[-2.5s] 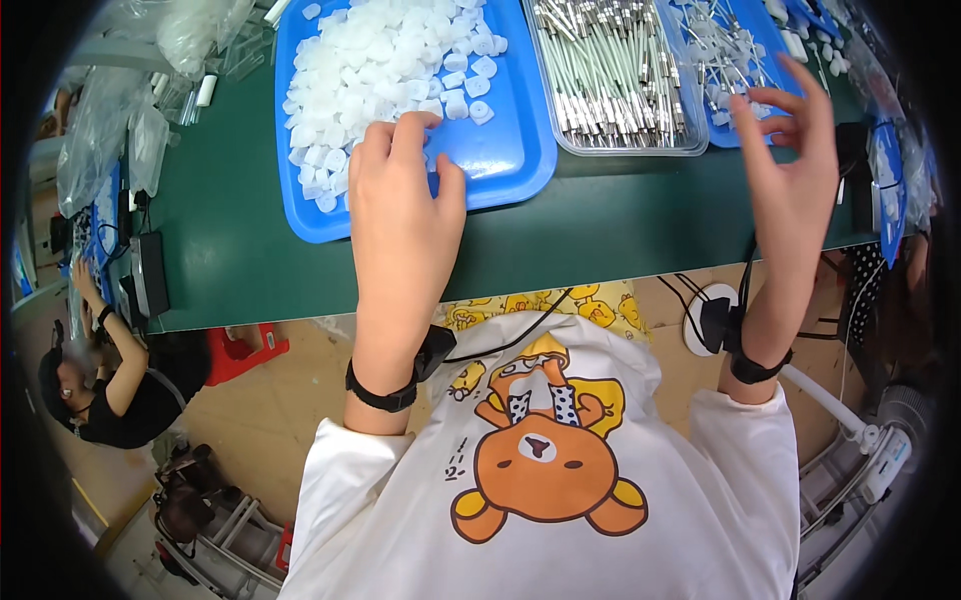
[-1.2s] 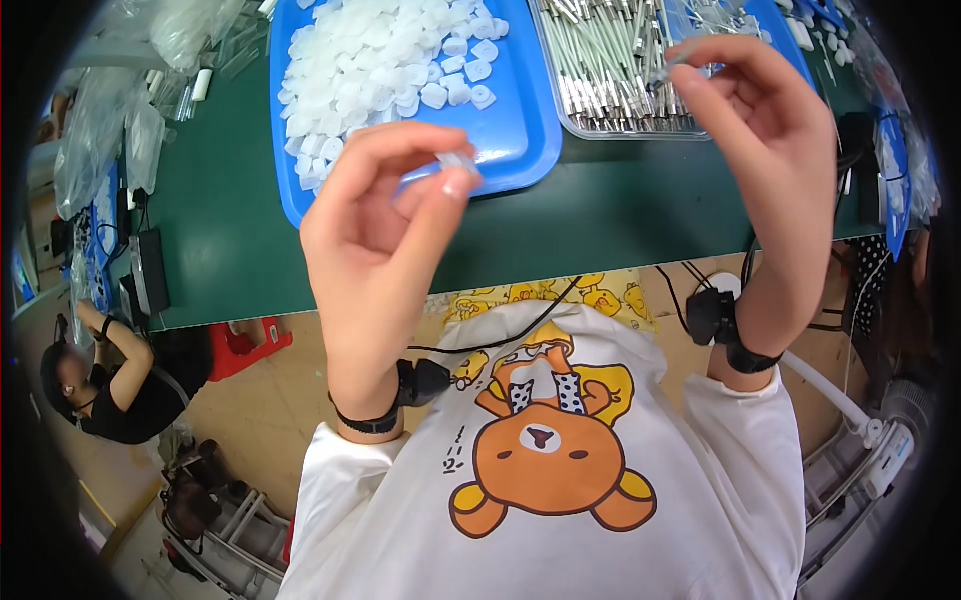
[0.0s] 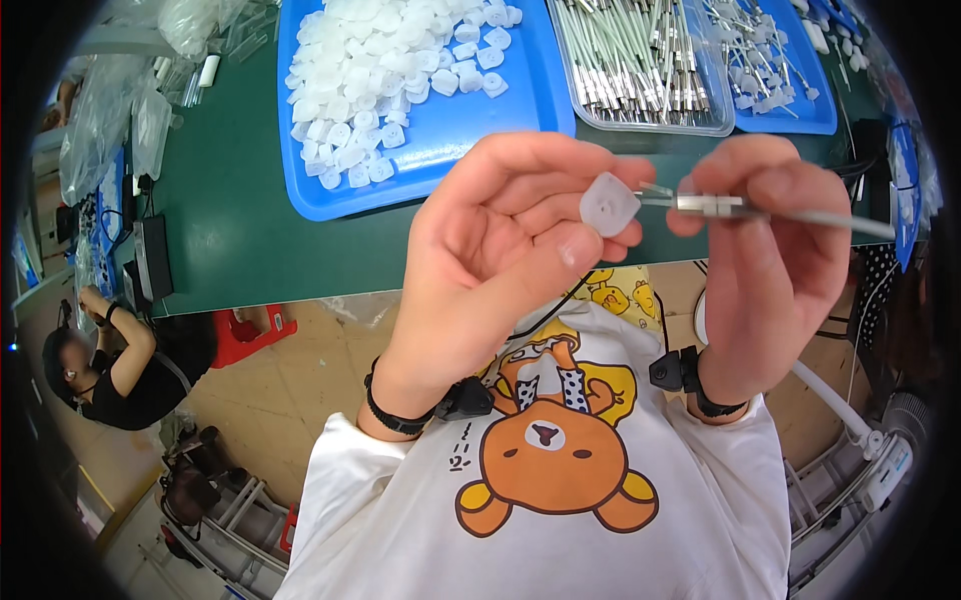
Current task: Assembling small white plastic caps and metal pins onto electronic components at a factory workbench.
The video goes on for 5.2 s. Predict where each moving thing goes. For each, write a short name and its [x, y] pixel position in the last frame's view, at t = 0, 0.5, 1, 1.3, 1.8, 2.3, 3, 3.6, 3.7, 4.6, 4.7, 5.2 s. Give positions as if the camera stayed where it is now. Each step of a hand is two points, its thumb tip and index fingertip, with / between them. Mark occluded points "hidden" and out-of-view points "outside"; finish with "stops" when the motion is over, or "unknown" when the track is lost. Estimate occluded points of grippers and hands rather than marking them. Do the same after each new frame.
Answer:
translucent white plastic cap: [608, 206] [624, 285] [580, 286] [590, 306] [602, 322] [599, 325] [618, 328] [617, 320] [617, 316] [615, 319] [620, 328] [614, 331]
metal component with pale green stem: [724, 207] [726, 285] [736, 300] [730, 300] [713, 361] [683, 375] [695, 377] [689, 368] [687, 365] [690, 362] [692, 367] [680, 371]
left hand: [585, 238]/[583, 140] [600, 331]/[594, 195] [598, 364]/[560, 211] [609, 369]/[571, 266] [620, 387]/[596, 292] [593, 366]/[583, 296] [613, 366]/[595, 297] [608, 370]/[583, 296] [608, 368]/[581, 289] [609, 360]/[595, 290] [615, 371]/[596, 302] [601, 358]/[592, 299]
right hand: [752, 218]/[759, 164] [760, 330]/[762, 240] [779, 332]/[774, 241] [784, 317]/[762, 239] [716, 431]/[744, 338] [661, 425]/[722, 385] [667, 433]/[722, 389] [671, 426]/[731, 371] [667, 424]/[730, 364] [669, 416]/[722, 350] [668, 425]/[725, 355] [663, 428]/[712, 372]

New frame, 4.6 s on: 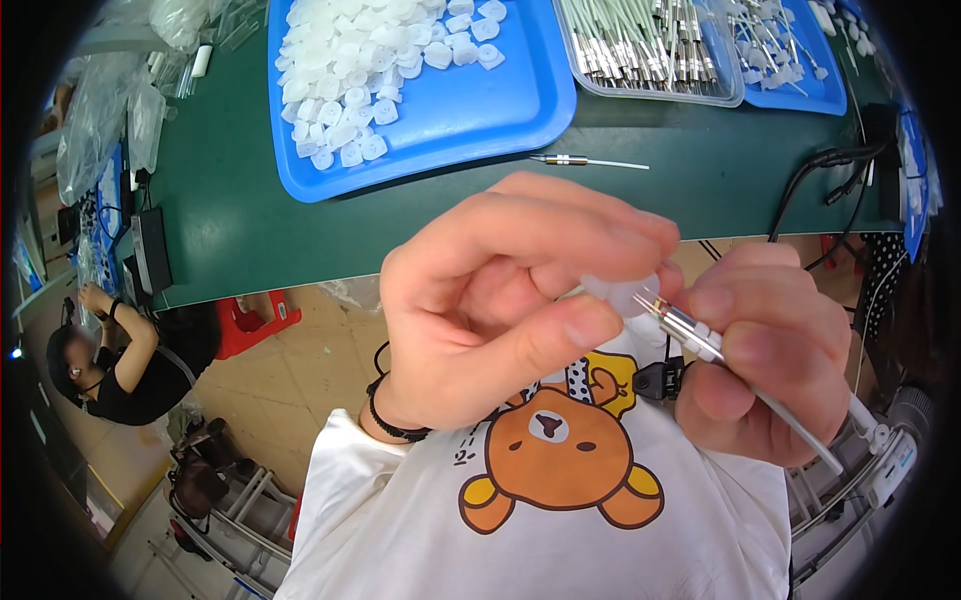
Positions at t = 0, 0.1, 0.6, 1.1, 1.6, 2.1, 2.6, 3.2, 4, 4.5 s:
translucent white plastic cap: [620, 292] [626, 304] [619, 307] [621, 322] [637, 350] [650, 376] [696, 290] [696, 273] [664, 271] [653, 280]
metal component with pale green stem: [707, 343] [710, 349] [696, 354] [689, 370] [720, 367] [705, 384] [719, 244] [704, 228] [685, 227] [683, 250]
left hand: [614, 341]/[596, 259] [621, 354]/[598, 273] [604, 339]/[593, 270] [612, 354]/[599, 288] [644, 377]/[611, 329] [631, 394]/[612, 347] [658, 367]/[671, 231] [647, 281]/[662, 219] [648, 301]/[661, 225] [637, 285]/[636, 236]
right hand: [682, 407]/[744, 329] [682, 416]/[748, 335] [675, 420]/[732, 355] [670, 434]/[723, 385] [703, 449]/[740, 352] [679, 438]/[733, 383] [747, 216]/[678, 217] [717, 200]/[671, 225] [702, 201]/[658, 232] [706, 231]/[660, 234]

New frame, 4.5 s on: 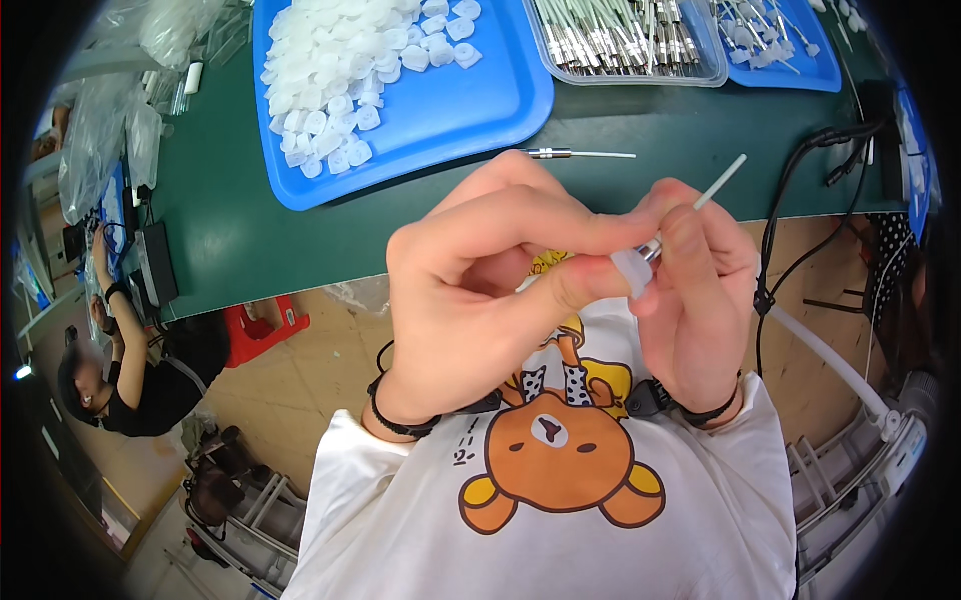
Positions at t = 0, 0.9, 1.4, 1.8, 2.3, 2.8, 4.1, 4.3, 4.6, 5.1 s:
metal component with pale green stem: [562, 153] [562, 153] [587, 195] [682, 185] [801, 267] [813, 352] [725, 431] [717, 424] [730, 418] [733, 408]
translucent white plastic cap: hidden hidden hidden [355, 100] [554, 222] [633, 289] [647, 342] [644, 337] [657, 336] [658, 330]
left hand: [615, 277]/[612, 227] [387, 124]/[367, 97] [376, 108]/[360, 98] [370, 108]/[356, 98] [529, 258]/[501, 156] [613, 376]/[578, 233] [609, 408]/[583, 303] [618, 408]/[577, 305] [633, 403]/[589, 300] [634, 401]/[590, 300]
right hand: [687, 217]/[638, 223] [638, 162]/[646, 132] [617, 204]/[628, 191] [700, 202]/[688, 192] [825, 264]/[781, 218] [794, 451]/[849, 343] [667, 504]/[766, 453] [654, 500]/[760, 452] [665, 510]/[776, 444] [671, 491]/[772, 429]

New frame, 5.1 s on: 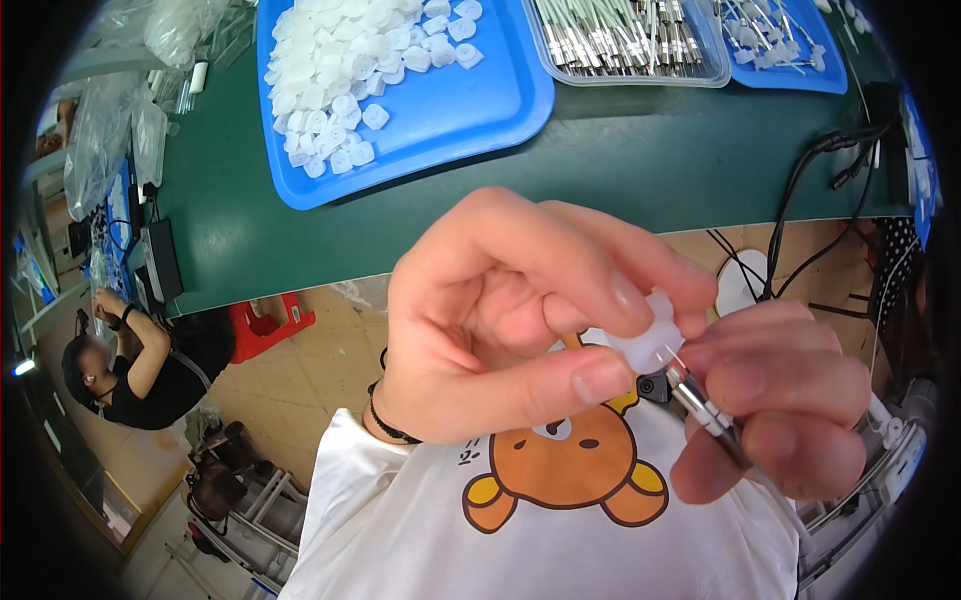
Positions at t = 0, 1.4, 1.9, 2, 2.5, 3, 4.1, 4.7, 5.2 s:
metal component with pale green stem: [715, 421] [734, 391] [700, 407] [698, 409] [711, 250] [697, 235] [682, 247] [655, 325] [664, 175]
translucent white plastic cap: [647, 336] [638, 352] [627, 361] [626, 364] [669, 294] [676, 289] [649, 300] [605, 351] [617, 186]
left hand: [623, 407]/[576, 305] [624, 395]/[583, 310] [606, 418]/[569, 324] [603, 428]/[577, 331] [650, 369]/[632, 226] [621, 293]/[638, 241] [607, 307]/[613, 254] [613, 360]/[572, 316] [553, 209]/[528, 165]
right hand: [662, 497]/[761, 441] [692, 485]/[768, 371] [657, 465]/[742, 403] [649, 465]/[733, 403] [763, 230]/[702, 224] [736, 191]/[674, 227] [724, 210]/[664, 235] [670, 343]/[651, 304] [685, 170]/[672, 142]

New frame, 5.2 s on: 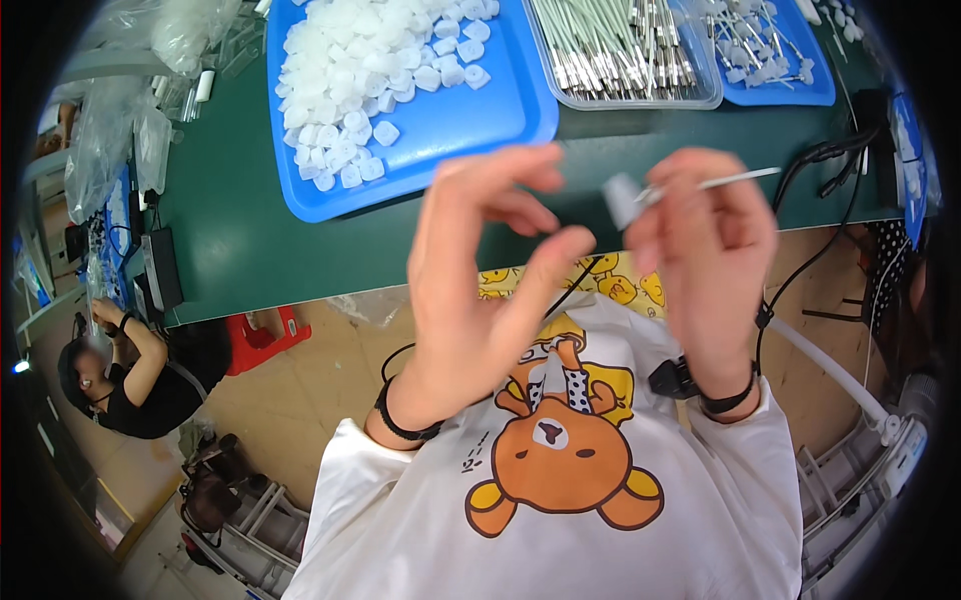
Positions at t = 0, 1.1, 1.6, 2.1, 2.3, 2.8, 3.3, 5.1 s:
translucent white plastic cap: hidden hidden [542, 192] [607, 270] [609, 281] [606, 301] [616, 292] [608, 294]
metal component with pale green stem: hidden hidden [732, 136] [741, 231] [750, 245] [748, 276] [753, 303] [694, 352]
left hand: [563, 222]/[542, 181] [377, 113]/[366, 90] [502, 215]/[515, 140] [558, 302]/[560, 203] [564, 311]/[563, 208] [604, 360]/[574, 227] [598, 348]/[582, 259] [622, 326]/[583, 233]
right hand: [684, 186]/[672, 161] [672, 33]/[674, 34] [755, 148]/[661, 82] [782, 261]/[729, 171] [787, 288]/[756, 176] [763, 314]/[770, 222] [755, 338]/[777, 246] [679, 371]/[710, 320]

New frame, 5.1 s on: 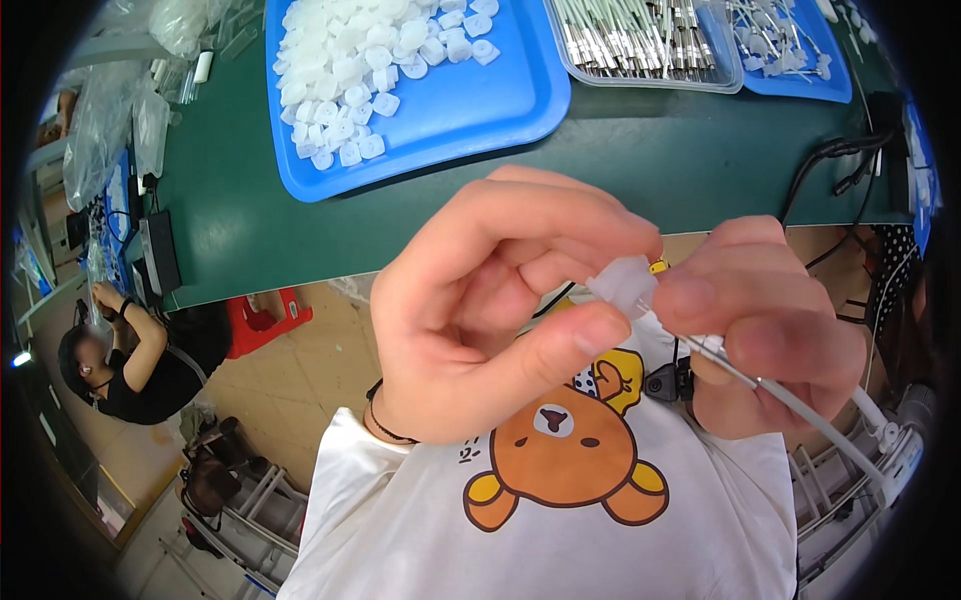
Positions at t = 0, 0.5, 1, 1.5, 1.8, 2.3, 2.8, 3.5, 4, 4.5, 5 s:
translucent white plastic cap: [623, 286] [638, 312] [639, 325] [696, 263] [686, 249] [670, 268] [648, 242] [638, 261] [648, 276] [631, 345] [615, 253]
metal component with pale green stem: [715, 355] [734, 357] [720, 355] [738, 222] [711, 205] [686, 220] [674, 206] [671, 222] [686, 239] [689, 317] [653, 210]
left hand: [638, 324]/[596, 218] [647, 394]/[599, 258] [646, 391]/[597, 267] [688, 366]/[654, 204] [660, 308]/[655, 203] [629, 260]/[634, 246] [622, 268]/[627, 212] [598, 255]/[614, 240] [633, 277]/[627, 245] [628, 353]/[620, 302] [593, 249]/[592, 201]
right hand: [697, 374]/[736, 322] [701, 389]/[750, 333] [694, 361]/[720, 325] [761, 249]/[700, 199] [726, 214]/[667, 196] [703, 226]/[662, 225] [689, 212]/[640, 200] [687, 235]/[643, 205] [704, 253]/[663, 213] [702, 338]/[663, 294] [688, 204]/[641, 187]

